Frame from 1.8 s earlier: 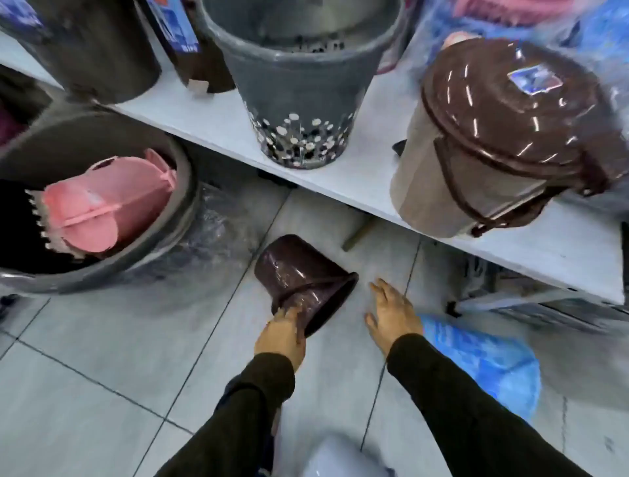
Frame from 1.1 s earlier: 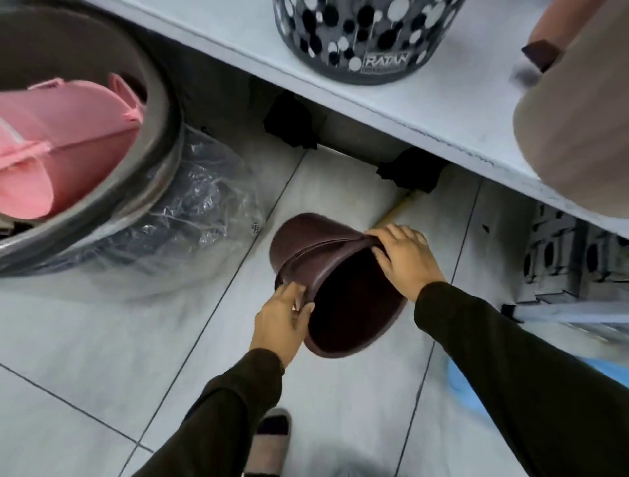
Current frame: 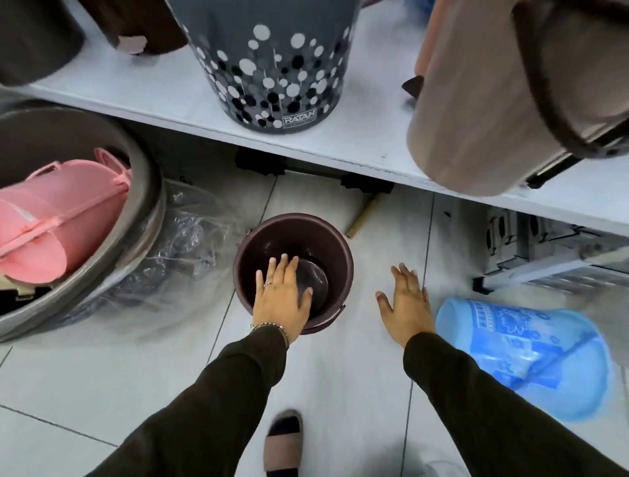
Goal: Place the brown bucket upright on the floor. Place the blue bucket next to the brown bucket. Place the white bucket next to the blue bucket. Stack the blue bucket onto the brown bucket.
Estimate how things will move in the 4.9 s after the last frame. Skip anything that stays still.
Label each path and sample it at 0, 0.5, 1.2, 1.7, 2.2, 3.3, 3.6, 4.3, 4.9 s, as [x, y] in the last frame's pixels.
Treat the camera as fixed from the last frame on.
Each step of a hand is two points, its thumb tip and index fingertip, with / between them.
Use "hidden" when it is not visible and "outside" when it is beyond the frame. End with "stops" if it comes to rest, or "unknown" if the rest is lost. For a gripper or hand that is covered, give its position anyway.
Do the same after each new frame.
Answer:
blue bucket: [526, 352] [526, 352] [558, 351] [474, 318] [481, 320] [481, 320] [481, 320] [484, 322] [513, 320]
white bucket: outside outside outside outside outside [383, 437] [392, 456] stops
left hand: [308, 284]/[293, 253] [520, 364]/[516, 324] [589, 367]/[590, 367] [468, 369]/[465, 363] [475, 440]/[496, 400] outside outside [472, 365]/[442, 353] [482, 400]/[448, 369]
right hand: [381, 290]/[396, 266] [594, 400]/[627, 378] [593, 402]/[589, 396] [540, 401]/[524, 395] outside/[590, 407] outside outside [536, 364]/[557, 356] [598, 367]/[628, 342]

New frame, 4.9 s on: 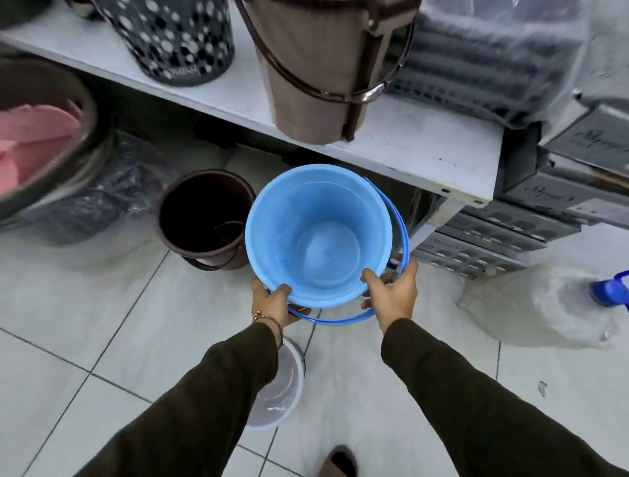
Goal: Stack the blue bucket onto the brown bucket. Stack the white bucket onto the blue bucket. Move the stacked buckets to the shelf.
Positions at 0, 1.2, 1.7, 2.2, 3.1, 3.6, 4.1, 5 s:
brown bucket: [206, 219] [206, 219] [206, 219] [206, 219] [206, 219] [206, 219] [206, 219] [172, 317]
blue bucket: [319, 236] [186, 208] [174, 219] [174, 219] [174, 219] [174, 219] [174, 219] [119, 238]
white bucket: [275, 386] [275, 386] [275, 386] [259, 380] [184, 200] [191, 218] [201, 223] [168, 245]
left hand: [284, 291]/[270, 271] [157, 238]/[149, 233] [151, 273]/[148, 243] [211, 397]/[197, 382] [121, 229]/[98, 207] [149, 231]/[143, 224] [165, 236]/[144, 247] [106, 246]/[126, 254]
right hand: [365, 270]/[389, 254] [218, 242]/[237, 230] [224, 269]/[261, 268] [274, 397]/[291, 389] [227, 225]/[247, 199] [216, 222]/[229, 211] [215, 235]/[256, 223] [191, 283]/[210, 266]

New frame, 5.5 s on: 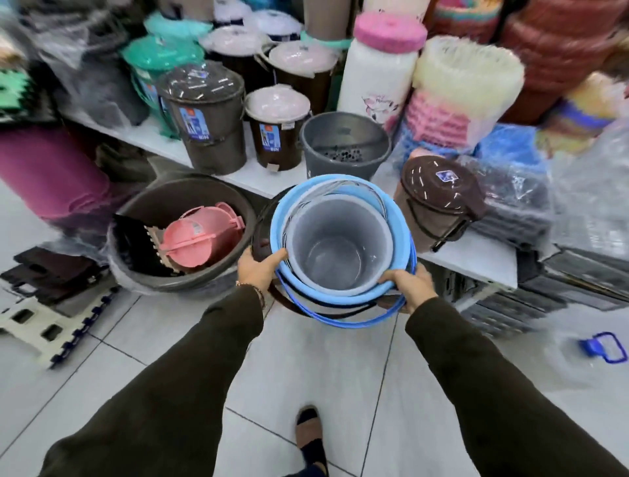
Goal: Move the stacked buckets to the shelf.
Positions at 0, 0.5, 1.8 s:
brown bucket: [263, 241] [335, 157] [331, 164]
blue bucket: [340, 243] [381, 48] [345, 103]
white bucket: [339, 244] [372, 76] [347, 130]
left hand: [286, 254]/[272, 246] [297, 74]/[284, 75] [320, 117]/[291, 119]
right hand: [382, 281]/[392, 266] [439, 109]/[446, 100] [375, 134]/[400, 136]

